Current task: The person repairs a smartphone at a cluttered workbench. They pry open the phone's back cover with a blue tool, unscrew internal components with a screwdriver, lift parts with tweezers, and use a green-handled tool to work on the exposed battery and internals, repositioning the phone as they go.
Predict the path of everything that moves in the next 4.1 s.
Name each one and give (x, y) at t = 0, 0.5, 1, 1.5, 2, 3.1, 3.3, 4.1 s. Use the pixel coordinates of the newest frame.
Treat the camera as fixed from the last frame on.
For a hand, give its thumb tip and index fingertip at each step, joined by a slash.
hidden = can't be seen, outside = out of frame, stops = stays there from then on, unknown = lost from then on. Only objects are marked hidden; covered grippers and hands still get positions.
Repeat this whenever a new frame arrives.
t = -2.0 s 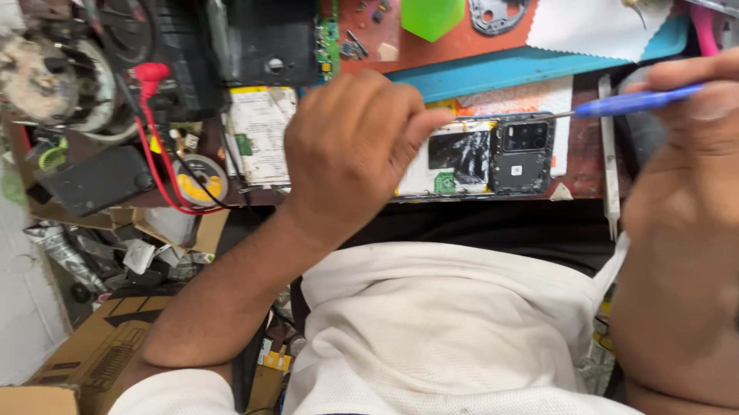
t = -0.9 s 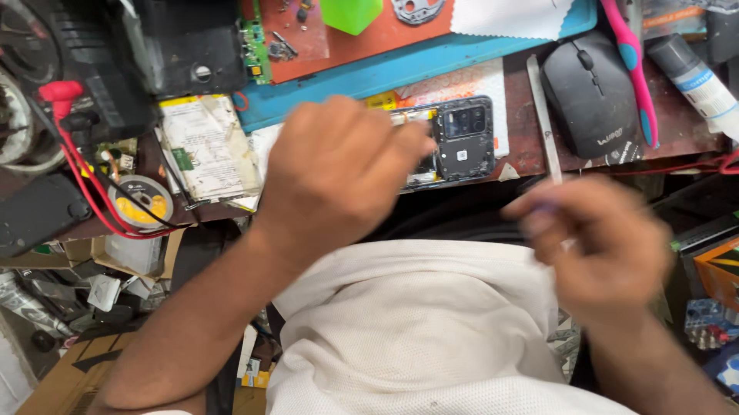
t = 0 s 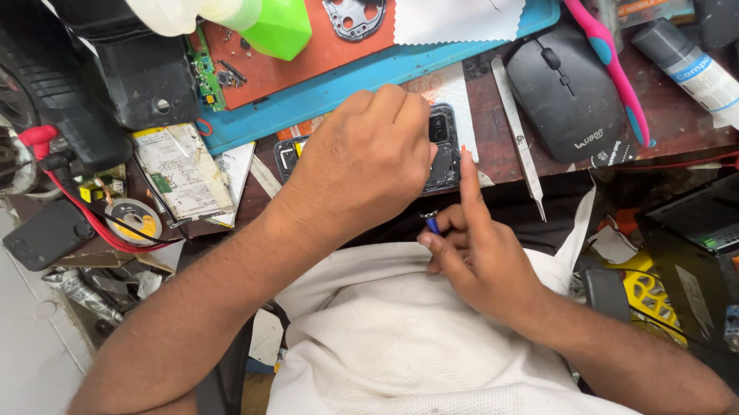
left hand: (425, 153)/(404, 141) (437, 157)/(416, 127) (473, 152)/(399, 118) (466, 148)/(421, 105) (455, 118)/(428, 130) (456, 114)/(431, 129) (456, 113)/(434, 125) (464, 111)/(436, 119)
right hand: (432, 243)/(471, 155) (433, 240)/(476, 155) (438, 237)/(489, 161) (452, 239)/(485, 172) (446, 227)/(481, 155) (445, 212)/(462, 149) (446, 210)/(458, 151) (442, 206)/(448, 168)

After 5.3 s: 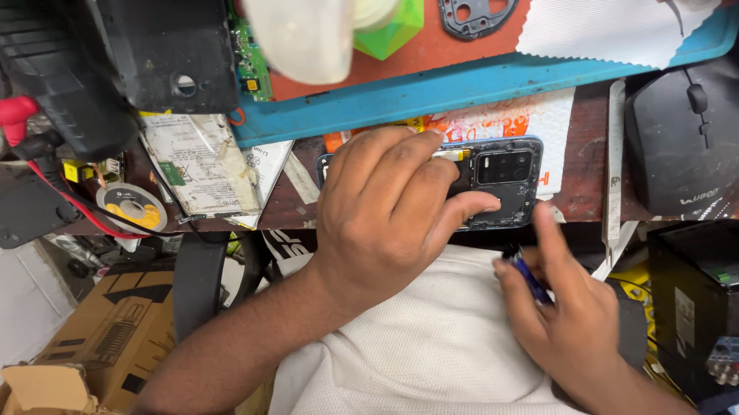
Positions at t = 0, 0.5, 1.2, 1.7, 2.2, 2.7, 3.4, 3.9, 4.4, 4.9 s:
opened smartphone: (430, 184) (419, 187) (409, 188) (407, 197) (408, 205) (413, 207) stops
blue screwdriver: (529, 278) (688, 152) hidden hidden hidden hidden hidden hidden hidden hidden
metal tweezers: (614, 173) (614, 173) (614, 173) (581, 247) (712, 187) (628, 153) (592, 128) (602, 141) (552, 111) (548, 113)
left hand: (489, 207)/(443, 174) (487, 246)/(454, 149) (475, 247)/(441, 151) (462, 226)/(449, 160) (467, 219)/(453, 170) (462, 218)/(458, 171) (471, 218)/(465, 172) (474, 217)/(467, 164) (473, 218)/(462, 166) (474, 222)/(463, 170)
right hand: (505, 269)/(550, 209) (685, 201)/outside (624, 234)/(668, 226) (583, 289)/(591, 222) (619, 187)/(655, 182) (568, 162)/(612, 150) (558, 139)/(578, 127) (539, 164)/(574, 158) (522, 129)/(539, 142) (524, 120)/(542, 151)

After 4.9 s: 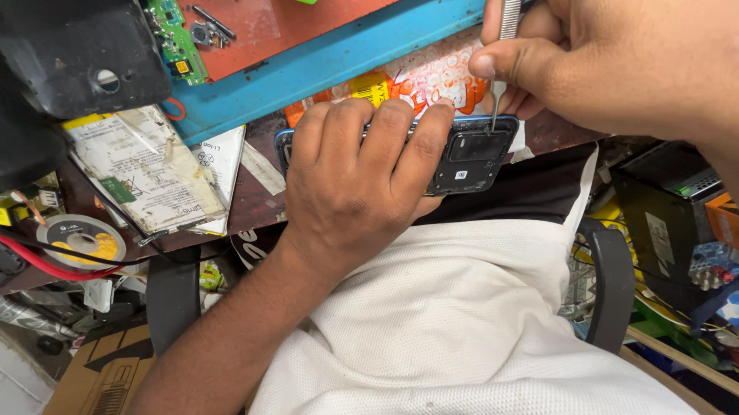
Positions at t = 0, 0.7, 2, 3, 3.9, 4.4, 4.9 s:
metal tweezers: (507, 40) (555, 47) (500, 35) (483, 83) (478, 82) (493, 24) (536, 27)
left hand: (460, 160)/(438, 103) (457, 168)/(433, 101) (448, 163)/(435, 99) (430, 162)/(429, 107) (438, 156)/(434, 104) (430, 162)/(463, 121) (426, 163)/(466, 128)
right hand: (485, 52)/(509, 82) (526, 68)/(554, 54) (480, 44)/(506, 69) (469, 49)/(492, 77) (466, 52)/(484, 72) (479, 56)/(504, 78) (520, 48)/(527, 42)

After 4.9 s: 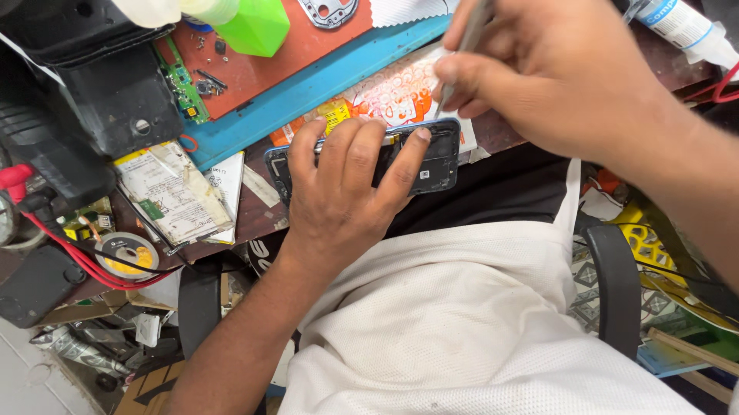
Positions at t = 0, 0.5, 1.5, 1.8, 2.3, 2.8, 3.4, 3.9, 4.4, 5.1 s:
opened smartphone: (364, 167) (363, 166) (363, 159) (361, 158) (363, 162) (364, 161) (365, 155) (366, 156) (364, 154) (369, 148)
metal tweezers: (464, 46) (609, 99) (586, 94) (574, 91) (552, 89) (550, 104) (571, 164) (495, 240) (471, 288) (570, 140)
black camera lens cover: (436, 146) (436, 146) (436, 146) (436, 146) (439, 150) (438, 145) (428, 158) (420, 169) (425, 192) (439, 119)
left hand: (397, 166)/(420, 131) (396, 164)/(413, 138) (426, 165)/(411, 117) (428, 166)/(413, 122) (424, 160)/(414, 124) (414, 175)/(411, 124) (425, 161)/(403, 135) (422, 172)/(391, 142) (424, 168)/(386, 136) (417, 167)/(397, 133)
right hand: (447, 63)/(457, 58) (552, 127)/(569, 117) (525, 104)/(574, 97) (516, 100)/(569, 84) (526, 87)/(557, 77) (535, 98)/(567, 102) (551, 128)/(599, 122) (412, 202)/(478, 205) (432, 208)/(480, 229) (475, 114)/(530, 146)

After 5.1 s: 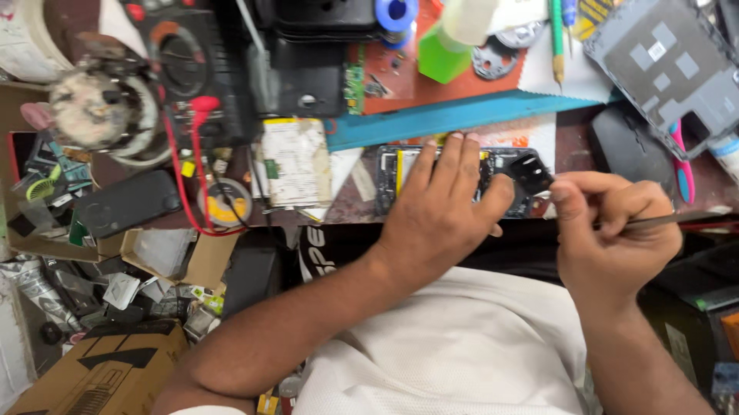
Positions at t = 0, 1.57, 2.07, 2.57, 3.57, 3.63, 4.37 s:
blue screwdriver: hidden hidden hidden (594, 125) (718, 11) outside (604, 195)
black camera lens cover: (530, 175) (386, 62) stops
green-handled pick tool: (557, 35) (567, 45) (556, 92) (556, 92) (556, 92) (556, 92) hidden
gray phone back cover: (667, 71) (667, 71) (667, 71) (667, 71) (693, 9) (696, 10) (701, 108)
silvery stencil sheet: (514, 14) (502, 6) (533, 12) stops
left hand: (495, 209)/(493, 176) (483, 234)/(490, 148) (482, 235)/(492, 147) (485, 230)/(507, 134) (488, 228)/(498, 139) stops
right hand: (561, 180)/(602, 219) (541, 12)/(569, 19) outside/(612, 16) (555, 136)/(572, 123) (656, 45)/(716, 1) (702, 26)/(738, 5) (570, 201)/(687, 183)

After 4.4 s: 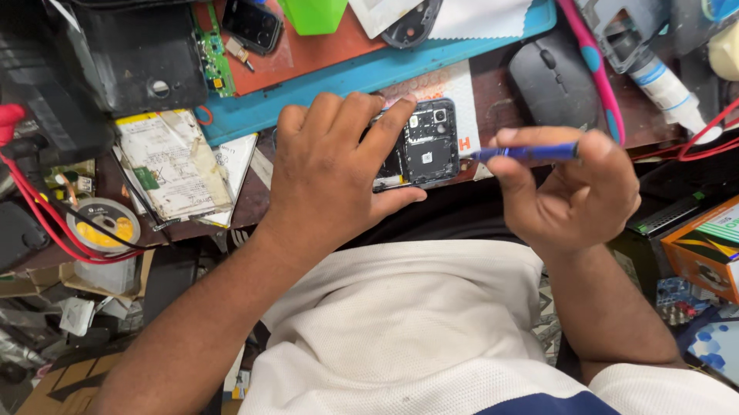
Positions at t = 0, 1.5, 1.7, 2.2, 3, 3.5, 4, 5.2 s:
opened smartphone: (372, 150) (372, 149) (372, 149) (372, 150) (372, 149) (364, 156) (368, 154) (410, 136)
blue screwdriver: (525, 152) (513, 159) (517, 152) (529, 179) (477, 185) (578, 133) (577, 114) (405, 109)
left hand: (417, 204)/(408, 101) (418, 200)/(406, 103) (419, 200)/(407, 100) (418, 200)/(407, 101) (420, 202)/(406, 96) (380, 215)/(370, 113) (302, 185)/(340, 123) (358, 193)/(327, 131)
right hand: (496, 161)/(603, 130) (484, 154)/(565, 144) (488, 154)/(571, 140) (512, 183)/(601, 165) (461, 188)/(503, 184) (558, 129)/(626, 123) (568, 105)/(612, 101) (397, 114)/(466, 104)

